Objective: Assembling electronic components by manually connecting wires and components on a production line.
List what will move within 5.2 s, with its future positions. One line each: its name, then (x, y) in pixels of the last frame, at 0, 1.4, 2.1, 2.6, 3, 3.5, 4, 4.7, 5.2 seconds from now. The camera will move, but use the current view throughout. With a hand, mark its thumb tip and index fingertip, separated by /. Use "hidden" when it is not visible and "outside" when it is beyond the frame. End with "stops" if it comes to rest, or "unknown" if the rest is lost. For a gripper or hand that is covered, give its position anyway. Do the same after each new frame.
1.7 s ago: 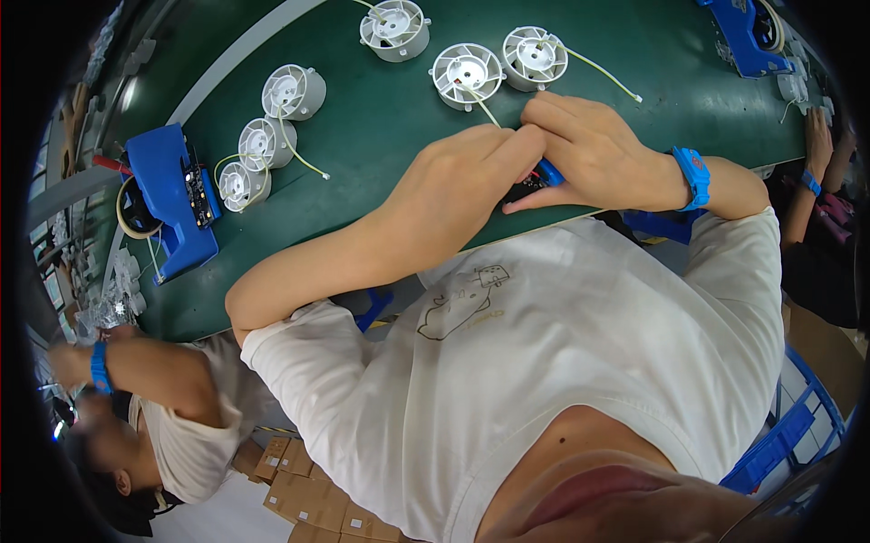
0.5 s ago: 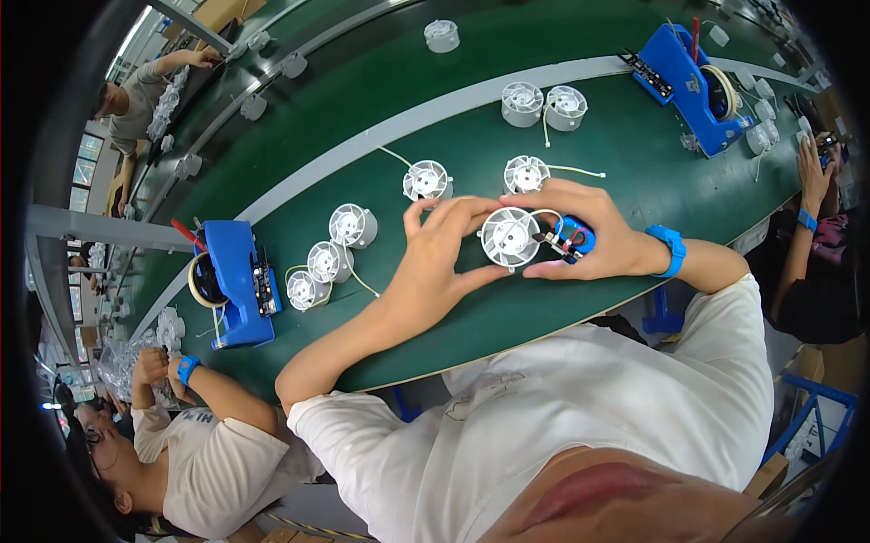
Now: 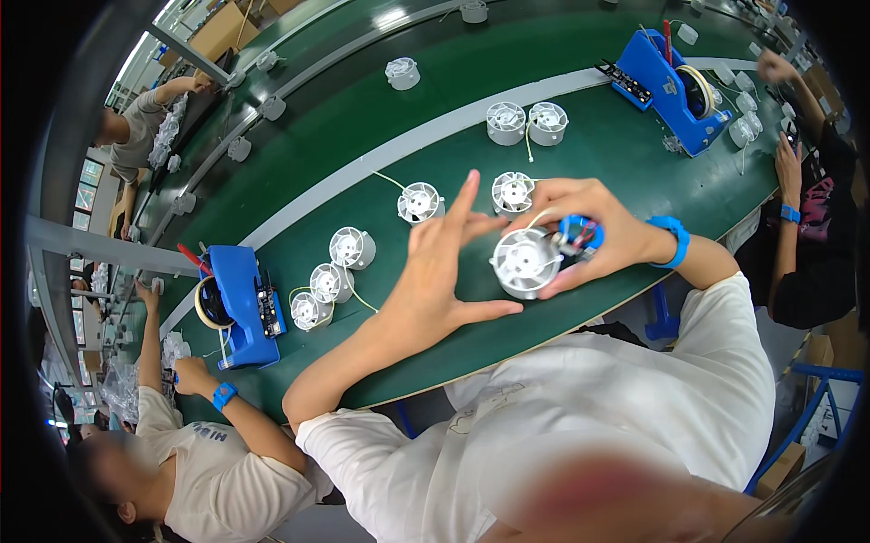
blue battery tester with circuit board: (576, 236) (690, 244) (666, 192) (663, 202) (694, 193) (693, 190) (700, 215) (597, 187) (628, 176)
white round fan with wire: (525, 262) (648, 293) (622, 212) (640, 226) (674, 226) (673, 227) (652, 202) (540, 182) (424, 96)
white round fan with wire: (402, 73) (374, 188) (366, 199) stops
white round fan with wire: (473, 11) (473, 11) (473, 11) (424, 25) (490, 12) (459, 35) (399, 87) stops
white round fan with wire: hidden hidden outside outside (548, 12) (556, 24) (448, 64) stops
left hand: (514, 308)/(473, 176) (381, 204)/(359, 173) (379, 74)/(350, 43) (425, 40)/(409, 35) (532, 11)/outside (558, 39)/(545, 21) (497, 121)/(498, 72) (538, 249)/(530, 118) (430, 140)/(424, 84)
right hand: (543, 289)/(507, 228) (655, 331)/(618, 247) (642, 264)/(605, 185) (669, 271)/(621, 217) (697, 272)/(637, 209) (704, 270)/(643, 205) (666, 235)/(661, 202) (550, 232)/(533, 159) (678, 246)/(623, 229)

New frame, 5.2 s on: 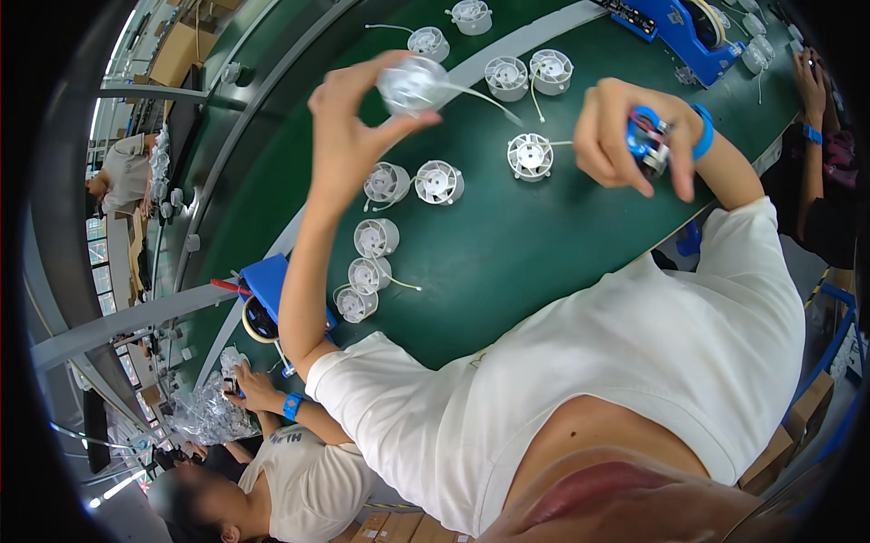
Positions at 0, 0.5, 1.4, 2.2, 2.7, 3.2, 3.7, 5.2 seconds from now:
blue battery tester with circuit board: (648, 140) (577, 226) (578, 249) (582, 168) (565, 215) (576, 207) (559, 217) (566, 216)
white round fan with wire: (412, 86) (279, 68) (252, 161) stops
left hand: (430, 116)/(407, 60) (291, 69)/(272, 78) (571, 155)/(567, 138) (524, 171)/(513, 156) (541, 180)/(525, 167) (529, 182)/(511, 169) (543, 202)/(532, 191) (542, 202)/(507, 179)
right hand: (703, 216)/(648, 198) (596, 294)/(581, 262) (582, 289)/(569, 250) (545, 173)/(551, 157) (553, 194)/(551, 188) (554, 218)/(556, 188) (547, 248)/(554, 198) (553, 251)/(567, 200)

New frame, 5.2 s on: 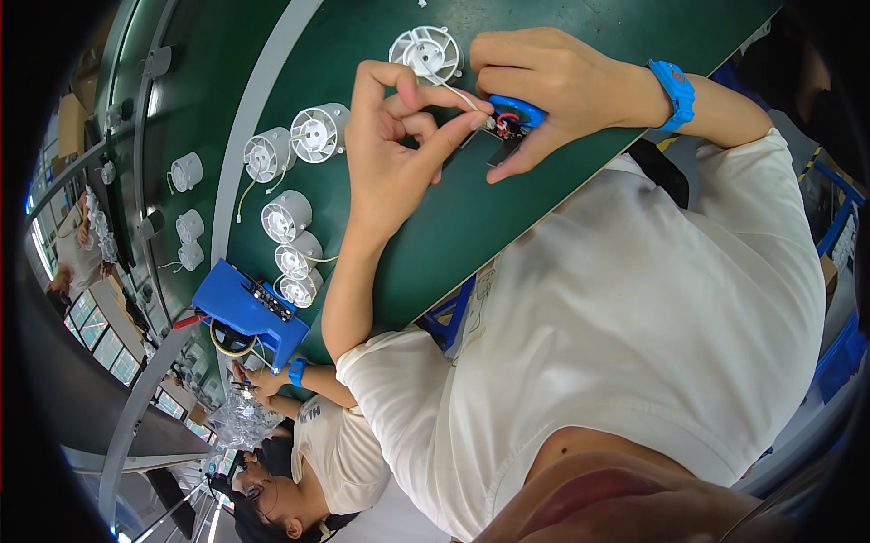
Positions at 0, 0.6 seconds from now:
left hand: (471, 111)/(410, 97) (474, 121)/(423, 114)

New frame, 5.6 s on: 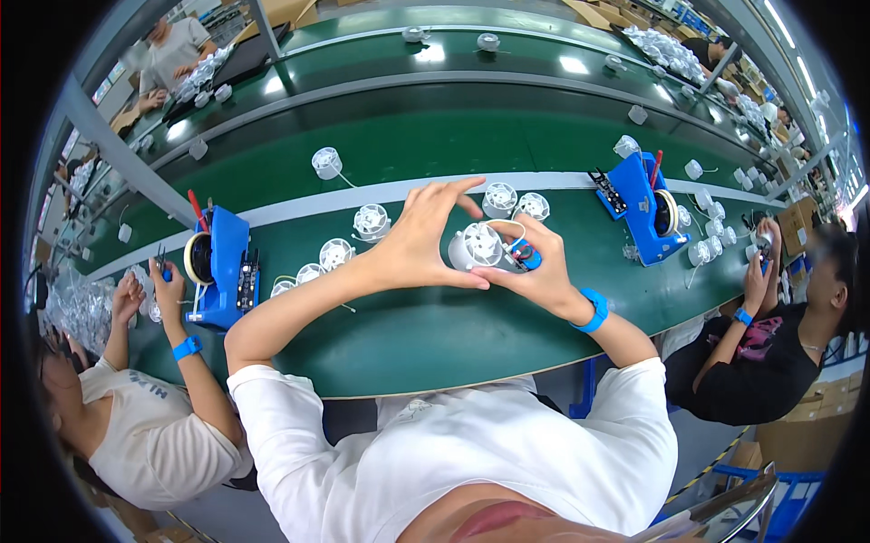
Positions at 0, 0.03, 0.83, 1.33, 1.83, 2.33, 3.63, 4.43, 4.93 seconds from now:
blue battery tester with circuit board: (523, 254) (522, 253) (560, 289) (503, 307) (496, 305) (492, 305) (527, 282) (540, 280) (547, 241)
white round fan with wire: (476, 247) (473, 247) (429, 127) (370, 100) (189, 150) stops
white round fan with wire: (533, 208) (533, 208) (533, 208) (533, 208) (533, 208) (533, 208) (528, 230) (522, 234) (523, 238)
left hand: (483, 286)/(486, 179) (480, 285)/(485, 182) (428, 164)/(432, 127) (368, 110)/(345, 99) (424, 142)/(424, 132) (507, 235)/(490, 221) (524, 267)/(510, 248) (517, 258)/(513, 228) (294, 425)/(194, 481)
right hand: (478, 276)/(487, 232) (476, 276)/(485, 232) (554, 340)/(543, 317) (486, 341)/(491, 323) (485, 340)/(485, 320) (477, 332)/(482, 314) (503, 292)/(535, 273) (512, 291)/(537, 267) (519, 254)/(530, 222)

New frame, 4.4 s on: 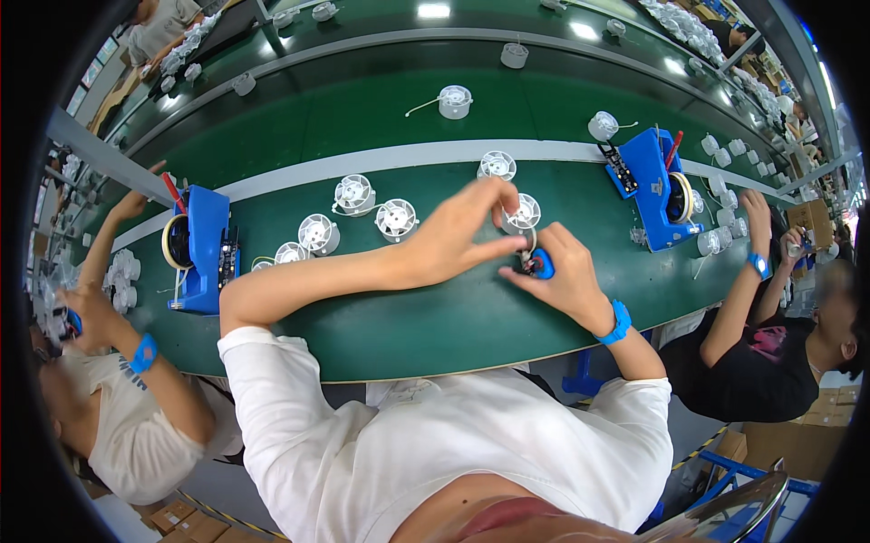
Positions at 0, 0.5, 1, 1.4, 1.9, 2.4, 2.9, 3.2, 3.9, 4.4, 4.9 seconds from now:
blue battery tester with circuit board: (537, 263) (548, 218) (615, 247) (549, 230) (569, 192) (776, 290) (557, 267) (545, 265) (562, 235) (571, 232) (556, 246)
white round fan with wire: (519, 213) (521, 213) (533, 250) (455, 211) (492, 172) (682, 259) (462, 267) (458, 264) (501, 226) (464, 196) (364, 72)
left hand: (512, 243)/(509, 209) (249, 474)/(173, 539) unknown
right hand: (506, 273)/(535, 248) (517, 230)/(531, 194) (579, 296)/(555, 214) (509, 273)/(509, 185) (546, 206)/(554, 145) (527, 265)/(555, 192) (528, 297)/(554, 217) (512, 295)/(536, 224) (509, 254)/(527, 209) (547, 265)/(535, 228) (548, 302)/(542, 272)

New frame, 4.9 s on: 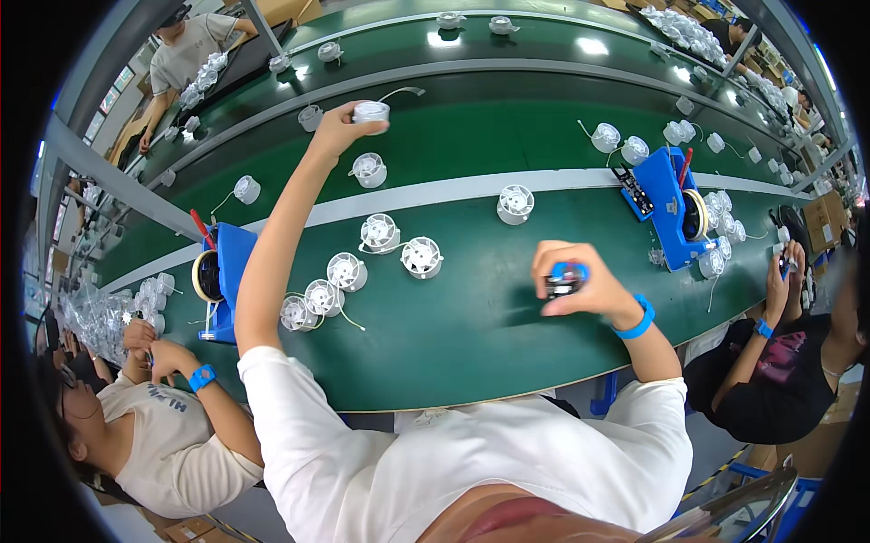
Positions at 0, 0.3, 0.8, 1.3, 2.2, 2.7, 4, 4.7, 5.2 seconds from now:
blue battery tester with circuit board: (564, 280) (526, 296) (512, 297) (497, 313) (468, 341) (491, 348) (485, 339) (484, 338) (489, 321)
white round fan with wire: (421, 258) (421, 258) (421, 258) (450, 265) stops
white round fan with wire: (370, 115) (358, 100) (330, 110) stops
left hand: (384, 128)/(376, 112) (361, 114)/(349, 105) (398, 191)/(400, 181) (421, 265)/(413, 264) (434, 330)/(425, 324) (471, 329)/(471, 326) (470, 328)/(446, 294) (472, 332)/(445, 307) (471, 317)/(448, 297)
right hand: (558, 336)/(553, 305) (502, 325)/(510, 297) (496, 327)/(500, 297) unknown

